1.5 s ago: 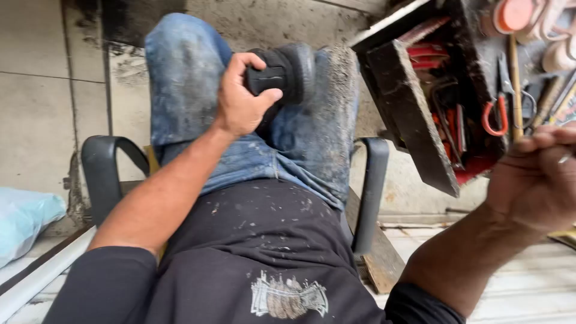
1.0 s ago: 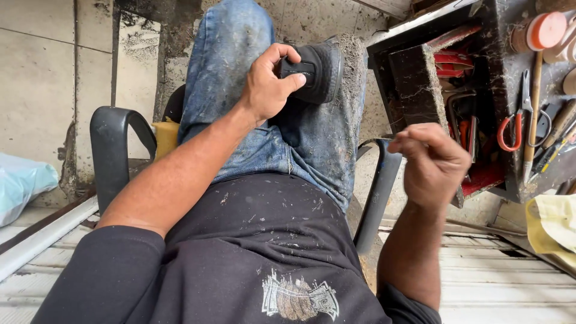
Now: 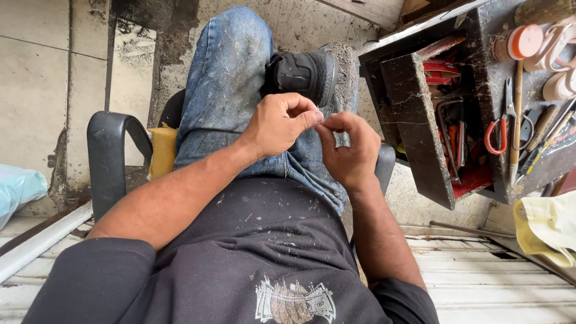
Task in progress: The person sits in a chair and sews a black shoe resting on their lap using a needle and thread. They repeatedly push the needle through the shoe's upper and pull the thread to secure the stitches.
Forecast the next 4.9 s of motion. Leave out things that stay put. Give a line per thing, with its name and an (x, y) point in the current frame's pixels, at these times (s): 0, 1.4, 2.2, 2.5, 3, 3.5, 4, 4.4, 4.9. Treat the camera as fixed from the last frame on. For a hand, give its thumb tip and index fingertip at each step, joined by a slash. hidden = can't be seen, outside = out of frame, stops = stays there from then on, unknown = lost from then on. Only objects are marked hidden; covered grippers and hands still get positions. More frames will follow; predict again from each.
curved needle with thread: (320, 121) (326, 79) (318, 109) (319, 107) (318, 104) (315, 103) stops
left hand: (317, 115)/(317, 115) (304, 92)/(304, 78) (302, 103)/(297, 93) (297, 101)/(290, 92) stops
right hand: (317, 123)/(326, 122) (335, 79)/(332, 79) (325, 111)/(326, 113) (327, 113)/(324, 116) (325, 111)/(323, 115) (321, 110)/(322, 116) (323, 112)/(321, 116) (324, 111)/(323, 115) (322, 108)/(318, 113)

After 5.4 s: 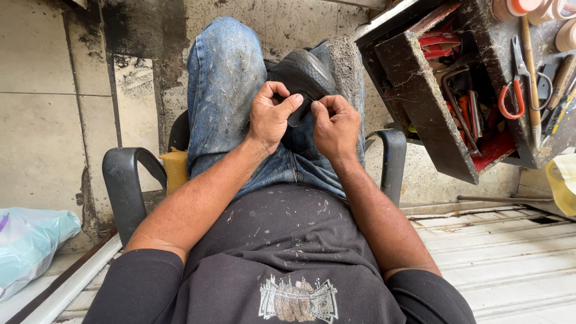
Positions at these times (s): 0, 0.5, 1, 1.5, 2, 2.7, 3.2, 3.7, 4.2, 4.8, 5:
right hand: (317, 103)/(317, 108) (317, 100)/(317, 107) (315, 99)/(316, 105) (314, 99)/(311, 116) (317, 100)/(314, 111) (312, 96)/(310, 107) (314, 98)/(307, 108) (314, 95)/(309, 106) (312, 95)/(307, 107) (313, 99)/(308, 102) (311, 99)/(308, 99)

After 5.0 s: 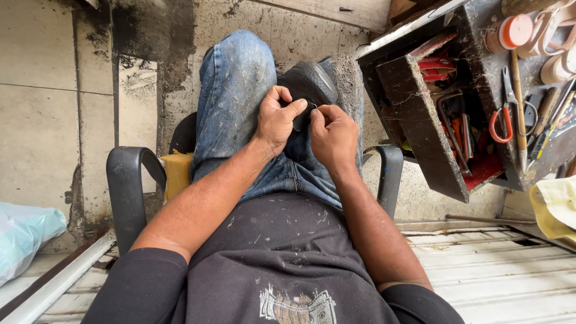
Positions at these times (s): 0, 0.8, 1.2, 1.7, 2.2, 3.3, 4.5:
curved needle with thread: (314, 104) (314, 106) (313, 107) (312, 108) (316, 108) (317, 128) (318, 126)
left hand: (304, 100)/(291, 99) (306, 102)/(292, 100) (308, 104)/(292, 102) (304, 103)/(291, 100) (299, 104)/(292, 98) (320, 124)/(313, 127) (320, 124)/(312, 130)
right hand: (316, 112)/(313, 112) (315, 109)/(315, 114) (316, 114)/(319, 120) (315, 113)/(322, 122) (319, 117)/(313, 118) (320, 127)/(318, 130) (322, 129)/(320, 126)

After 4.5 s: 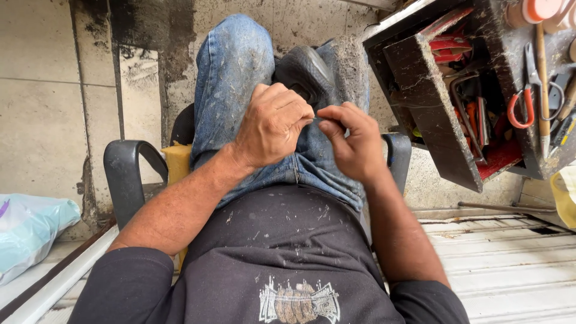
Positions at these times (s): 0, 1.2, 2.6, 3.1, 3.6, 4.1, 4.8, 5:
black shoe: (304, 76) (304, 76) (300, 80) (305, 75) (315, 51) stops
curved needle with thread: (316, 116) (314, 120) (306, 100) (308, 93) (321, 62) stops
left hand: (317, 114)/(309, 121) (313, 120)/(309, 121) (297, 123)/(280, 92) (292, 88)/(283, 72) (307, 61)/(294, 44) stops
right hand: (321, 119)/(318, 116) (319, 118)/(319, 119) (310, 104)/(311, 103) (315, 97)/(313, 101) (326, 66)/(325, 71) (326, 69)/(325, 77) (324, 67)/(327, 73) (323, 71)/(324, 72)

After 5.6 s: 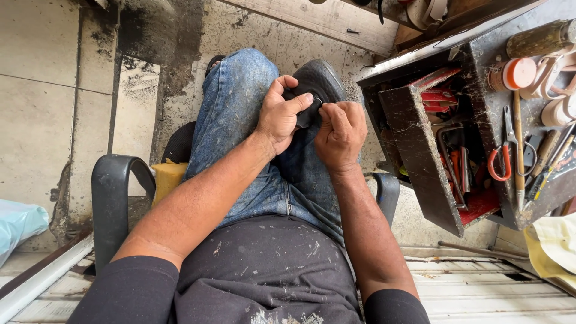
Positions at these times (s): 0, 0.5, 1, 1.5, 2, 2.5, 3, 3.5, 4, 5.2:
right hand: (323, 107)/(324, 106) (325, 104)/(325, 105) (325, 99)/(324, 102) (323, 102)/(325, 106) (319, 101)/(324, 103) (320, 98)/(323, 100) (322, 102)/(323, 103) (318, 100)/(320, 102) (317, 99)/(322, 99) (323, 95)/(325, 101)

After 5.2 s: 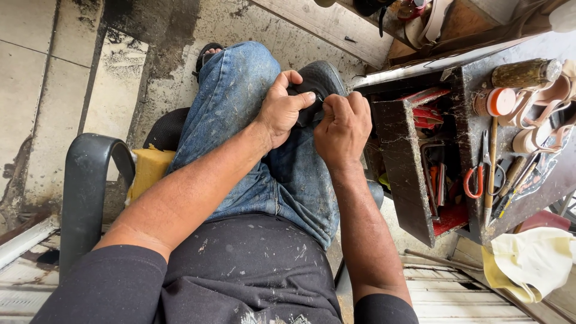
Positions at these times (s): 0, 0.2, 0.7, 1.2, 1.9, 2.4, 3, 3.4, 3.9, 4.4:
black shoe: (319, 87) (317, 87) (318, 91) (318, 89) (317, 87) (317, 86) (315, 89) (316, 88) (317, 90) (293, 156)
curved needle with thread: (321, 98) (322, 98) (320, 101) (318, 102) (317, 100) (318, 101) (319, 103) (311, 92) (308, 93) (307, 145)
left hand: (315, 97)/(303, 81) (316, 97)/(304, 82) (314, 100)/(303, 85) (315, 98)/(303, 81) (314, 98)/(303, 81) (316, 98)/(306, 82) (310, 97)/(299, 81) (311, 98)/(300, 83) (311, 101)/(301, 85) (305, 140)/(304, 124)
right hand: (326, 99)/(328, 106) (328, 99)/(327, 106) (336, 98)/(328, 106) (325, 102)/(322, 110) (322, 100)/(321, 104) (321, 97)/(321, 103) (325, 109)/(323, 112) (316, 105)/(320, 105) (319, 102)/(324, 105) (325, 157)/(331, 128)

